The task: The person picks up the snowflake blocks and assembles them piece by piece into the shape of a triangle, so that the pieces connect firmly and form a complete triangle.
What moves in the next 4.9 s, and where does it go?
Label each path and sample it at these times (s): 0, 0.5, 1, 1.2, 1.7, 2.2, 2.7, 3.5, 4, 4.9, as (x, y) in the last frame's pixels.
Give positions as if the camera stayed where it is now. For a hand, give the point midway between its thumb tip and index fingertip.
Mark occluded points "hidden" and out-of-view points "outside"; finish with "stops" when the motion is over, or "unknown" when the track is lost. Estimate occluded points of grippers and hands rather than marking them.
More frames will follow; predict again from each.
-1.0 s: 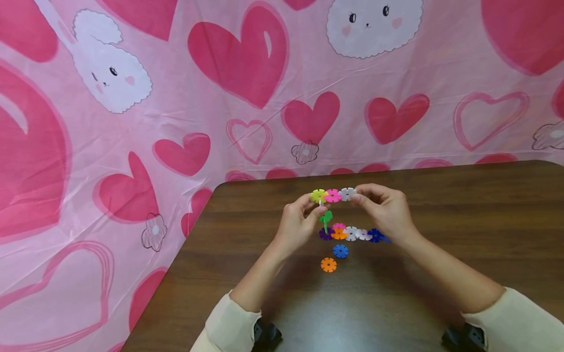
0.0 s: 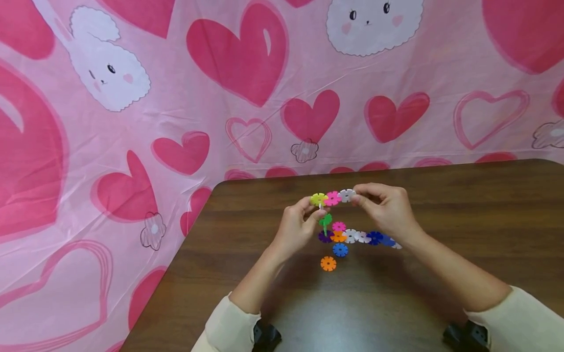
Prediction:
multicolored snowflake block assembly: (342, 222) (342, 222) (327, 207) (321, 203) (323, 200) (324, 202) (323, 203) (331, 207) (335, 210) (335, 213)
blue snowflake block: (340, 250) (340, 250) (340, 250) (340, 250) (340, 250) (341, 249) (337, 237) (349, 189) (351, 184) (351, 192)
left hand: (327, 208) (327, 209) (314, 193) (308, 190) (304, 188) (305, 190) (304, 190) (313, 196) (317, 198) (319, 203)
right hand: (352, 197) (352, 197) (344, 209) (340, 222) (343, 251) (344, 253) (344, 238) (355, 190) (358, 184) (358, 191)

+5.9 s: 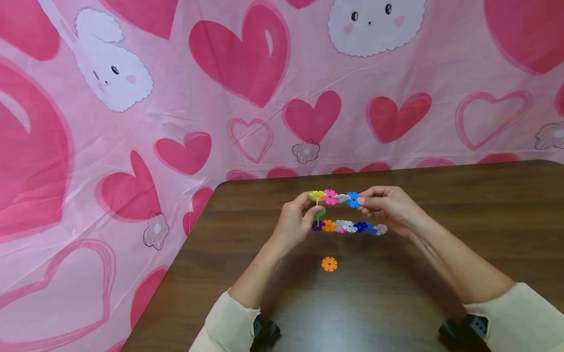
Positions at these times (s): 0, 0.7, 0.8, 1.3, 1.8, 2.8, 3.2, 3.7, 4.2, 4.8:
multicolored snowflake block assembly: (337, 215) (338, 213) (335, 210) (340, 216) (324, 204) (322, 201) (322, 202) (323, 204) (328, 209) (334, 214)
blue snowflake block: (353, 199) (350, 193) (350, 192) (350, 197) (329, 180) (323, 176) (323, 176) (324, 180) (334, 187) (339, 192)
magenta snowflake block: (340, 230) (340, 230) (340, 230) (340, 230) (340, 230) (340, 227) (345, 224) (346, 209) (353, 187) (353, 187)
left hand: (323, 204) (324, 198) (324, 197) (328, 204) (309, 190) (303, 188) (303, 188) (304, 191) (311, 196) (316, 201)
right hand: (360, 200) (357, 192) (355, 192) (355, 194) (352, 213) (344, 229) (350, 223) (351, 210) (361, 187) (360, 189)

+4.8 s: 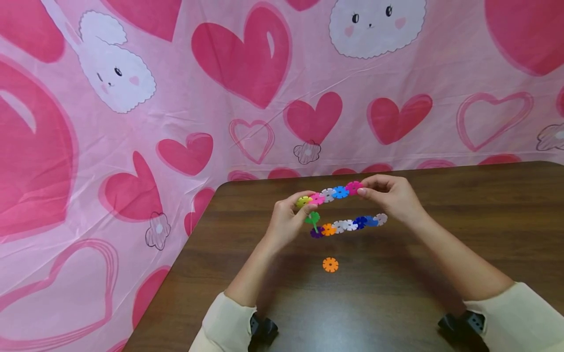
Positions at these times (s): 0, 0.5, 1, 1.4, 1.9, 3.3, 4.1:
multicolored snowflake block assembly: (335, 214) (336, 217) (338, 218) (337, 219) (334, 215) (296, 204) (285, 202)
blue snowflake block: (340, 193) (339, 196) (340, 197) (339, 198) (338, 192) (295, 184) (279, 181)
magenta snowflake block: (353, 188) (353, 192) (352, 194) (351, 195) (350, 188) (305, 179) (287, 174)
left hand: (316, 201) (317, 203) (318, 205) (318, 206) (317, 202) (292, 188) (275, 185)
right hand: (360, 190) (358, 193) (357, 196) (355, 196) (355, 189) (332, 251) (334, 260)

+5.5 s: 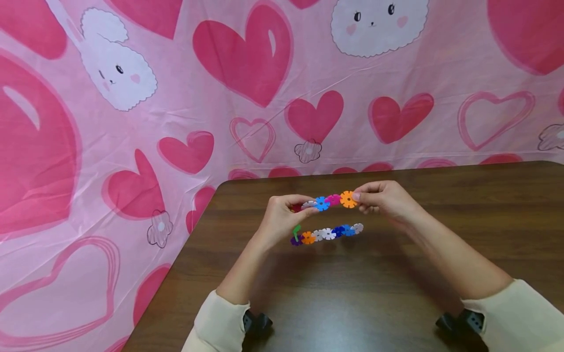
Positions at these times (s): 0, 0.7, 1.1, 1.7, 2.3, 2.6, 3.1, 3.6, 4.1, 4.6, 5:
multicolored snowflake block assembly: (319, 223) (317, 227) (318, 227) (328, 221) (330, 223) (328, 225) (327, 213) (327, 210) (331, 207) (334, 211) (336, 215)
blue snowflake block: (322, 203) (322, 209) (326, 212) (325, 207) (323, 209) (322, 210) (311, 194) (306, 193) (312, 199) (322, 207) (325, 212)
magenta snowflake block: (333, 200) (334, 208) (337, 209) (337, 204) (336, 203) (330, 200) (318, 182) (312, 180) (317, 187) (327, 196) (332, 201)
orange snowflake block: (349, 199) (347, 208) (349, 207) (350, 202) (347, 201) (342, 196) (327, 173) (317, 170) (319, 177) (333, 187) (338, 193)
left hand: (318, 208) (319, 215) (322, 217) (321, 203) (338, 207) (332, 202) (318, 182) (309, 180) (315, 188) (327, 197) (332, 202)
right hand: (353, 197) (350, 207) (351, 205) (353, 199) (352, 197) (364, 195) (376, 206) (376, 190) (370, 177) (358, 176) (355, 180)

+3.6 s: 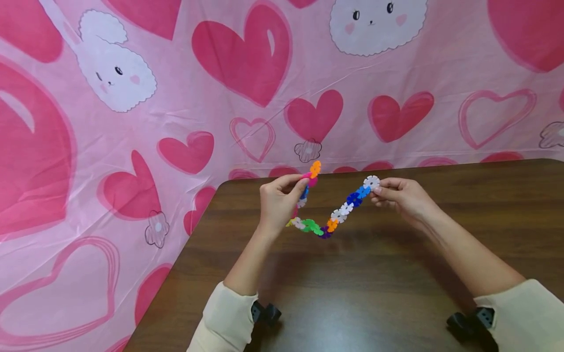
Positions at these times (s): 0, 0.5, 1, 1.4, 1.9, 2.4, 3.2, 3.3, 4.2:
multicolored snowflake block assembly: (326, 209) (330, 207) (333, 211) (335, 215) (334, 218) (327, 221) (326, 210) (325, 208) (351, 208)
blue snowflake block: (305, 193) (311, 199) (321, 207) (324, 212) (325, 214) (319, 209) (311, 201) (310, 199) (336, 195)
magenta snowflake block: (310, 180) (315, 186) (326, 195) (331, 200) (332, 203) (328, 205) (319, 189) (316, 187) (340, 185)
orange snowflake block: (316, 169) (318, 176) (332, 186) (337, 192) (339, 195) (336, 198) (323, 179) (319, 176) (343, 174)
left hand: (308, 179) (314, 188) (326, 197) (331, 202) (332, 203) (330, 202) (317, 186) (314, 183) (329, 206)
right hand: (375, 190) (369, 176) (357, 176) (354, 180) (352, 184) (350, 191) (349, 198) (348, 204) (374, 205)

